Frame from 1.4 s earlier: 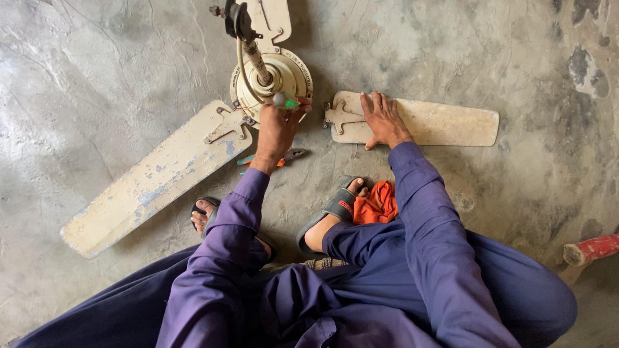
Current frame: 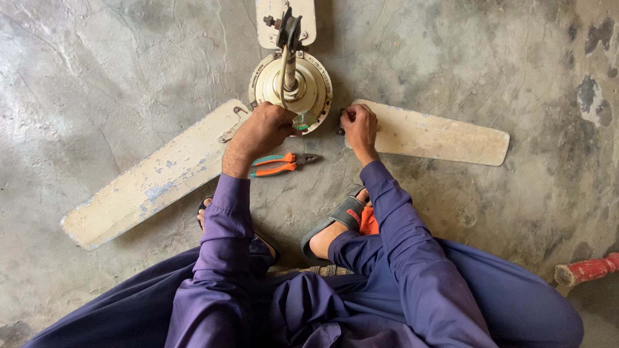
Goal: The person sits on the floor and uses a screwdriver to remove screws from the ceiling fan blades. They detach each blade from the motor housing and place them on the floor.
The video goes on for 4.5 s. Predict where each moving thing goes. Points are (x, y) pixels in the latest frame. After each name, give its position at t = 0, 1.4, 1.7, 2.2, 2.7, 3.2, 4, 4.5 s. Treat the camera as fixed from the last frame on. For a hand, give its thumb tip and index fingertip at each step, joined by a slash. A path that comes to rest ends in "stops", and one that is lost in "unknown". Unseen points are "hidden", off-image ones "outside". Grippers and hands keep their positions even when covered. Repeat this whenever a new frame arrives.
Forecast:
green-handled screwdriver: (299, 123) (288, 114) (282, 112) (281, 110) (272, 111) (272, 110) (270, 108) (266, 109)
small metal screws: (343, 114) (331, 155) (323, 181) stops
left hand: (297, 133)/(296, 123) (289, 131)/(286, 124) (280, 128)/(278, 122) (275, 124)/(270, 121) (277, 118)/(271, 117) (277, 119)/(274, 118) (278, 121)/(277, 117) (272, 124)/(269, 117)
right hand: (344, 111)/(347, 111) (334, 161)/(330, 156) (337, 159)/(335, 150) (271, 129)/(261, 99) (258, 124)/(248, 98) (257, 125)/(247, 96) (254, 125)/(249, 94) (247, 131)/(243, 98)

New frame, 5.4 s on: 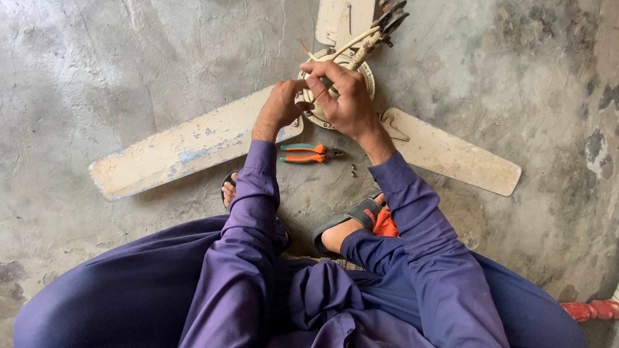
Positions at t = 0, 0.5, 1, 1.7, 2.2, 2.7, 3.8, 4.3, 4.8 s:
green-handled screwdriver: (322, 85) (313, 93) (309, 101) (294, 103) hidden hidden hidden hidden hidden
left hand: (311, 111)/(309, 90) (304, 130)/(284, 85) (305, 128)/(285, 86) (315, 131)/(294, 94) (312, 126)/(296, 94) (303, 125)/(297, 94) (307, 121)/(296, 94) (312, 115)/(298, 89) (308, 115)/(297, 92)
right hand: (308, 78)/(310, 77) (306, 86)/(306, 96) (296, 92)/(297, 103) (305, 114)/(309, 104) (312, 123)/(324, 107) (312, 129)/(317, 127) (307, 128)/(310, 120) (313, 136)/(319, 133) (305, 133)/(297, 123)

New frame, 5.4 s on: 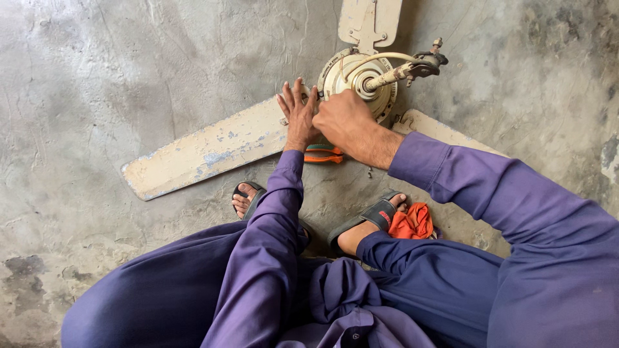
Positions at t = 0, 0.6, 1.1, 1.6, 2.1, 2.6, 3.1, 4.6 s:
left hand: (333, 116)/(315, 87) (332, 121)/(315, 88) (323, 107)/(316, 89) (323, 117)/(316, 85) (331, 117)/(314, 86) (328, 121)/(314, 82) (330, 119)/(314, 80) (321, 118)/(311, 79)
right hand: (338, 130)/(340, 127) (342, 128)/(341, 115) (322, 126)/(334, 118) (340, 117)/(348, 115) (338, 121)/(345, 114) (333, 113)/(338, 103) stops

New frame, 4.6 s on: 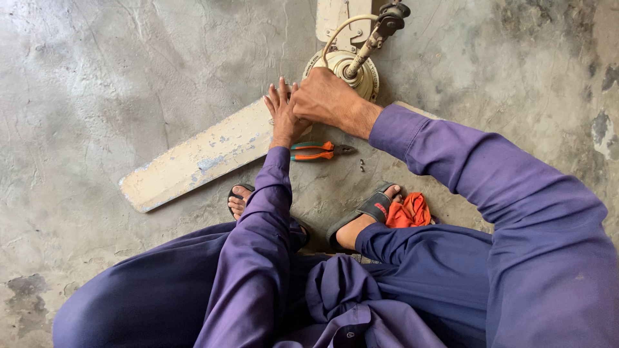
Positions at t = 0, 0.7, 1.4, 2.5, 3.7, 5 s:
green-handled screwdriver: hidden hidden (318, 84) (324, 82) (321, 75) (337, 80)
left hand: (310, 121)/(296, 84) (314, 110)/(314, 100) (316, 102)/(315, 103) (320, 103)/(315, 105) (313, 99)/(315, 104) (329, 103)/(324, 96)
right hand: (310, 110)/(317, 103) (311, 104)/(312, 96) (309, 95)/(314, 74) (315, 92)/(317, 70) (314, 99)/(304, 84) (325, 81)/(333, 52)

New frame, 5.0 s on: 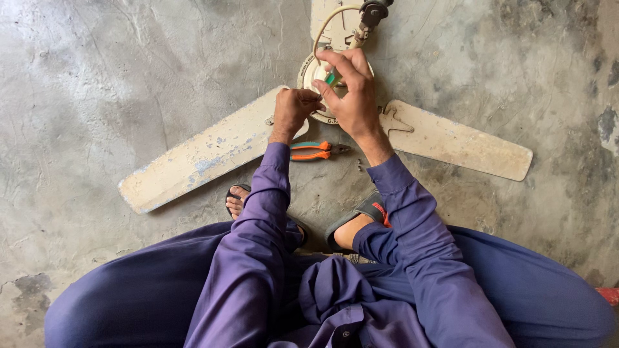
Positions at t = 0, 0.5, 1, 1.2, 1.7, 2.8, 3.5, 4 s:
green-handled screwdriver: (329, 80) (321, 91) (326, 76) (316, 74) (310, 80) (303, 81) (302, 82) (301, 73)
left hand: (323, 103)/(319, 97) (310, 114)/(305, 105) (290, 94)/(291, 90) (290, 94)/(299, 84) (293, 94)/(306, 87) (308, 121)/(295, 91) (305, 119)/(296, 91) (307, 81)/(304, 84)
right hand: (314, 82)/(320, 53) (323, 96)/(305, 70) (327, 81)/(316, 55) (315, 79)/(301, 54) (312, 79)/(293, 68) (297, 58)/(287, 67) (294, 62)/(289, 77) (294, 38)/(288, 58)

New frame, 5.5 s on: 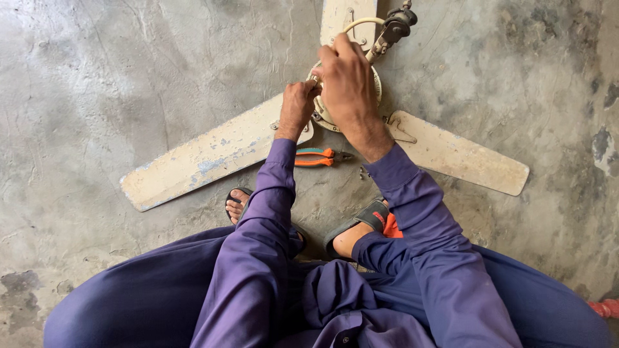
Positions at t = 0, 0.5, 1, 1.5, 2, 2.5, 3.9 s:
green-handled screwdriver: (315, 77) (311, 76) (313, 63) (307, 68) (313, 71) (313, 74) (312, 66)
left hand: (319, 88)/(318, 90) (314, 87)/(315, 91) (311, 85)/(311, 89) (307, 85)/(306, 86) (318, 87)/(313, 88) (319, 86)/(314, 89) (311, 83)/(308, 81)
right hand: (313, 66)/(324, 60) (301, 85)/(301, 66) (300, 63)/(324, 62) (301, 85)/(324, 60) (320, 72)/(311, 50) (318, 69)/(308, 66) (303, 75)/(307, 52)

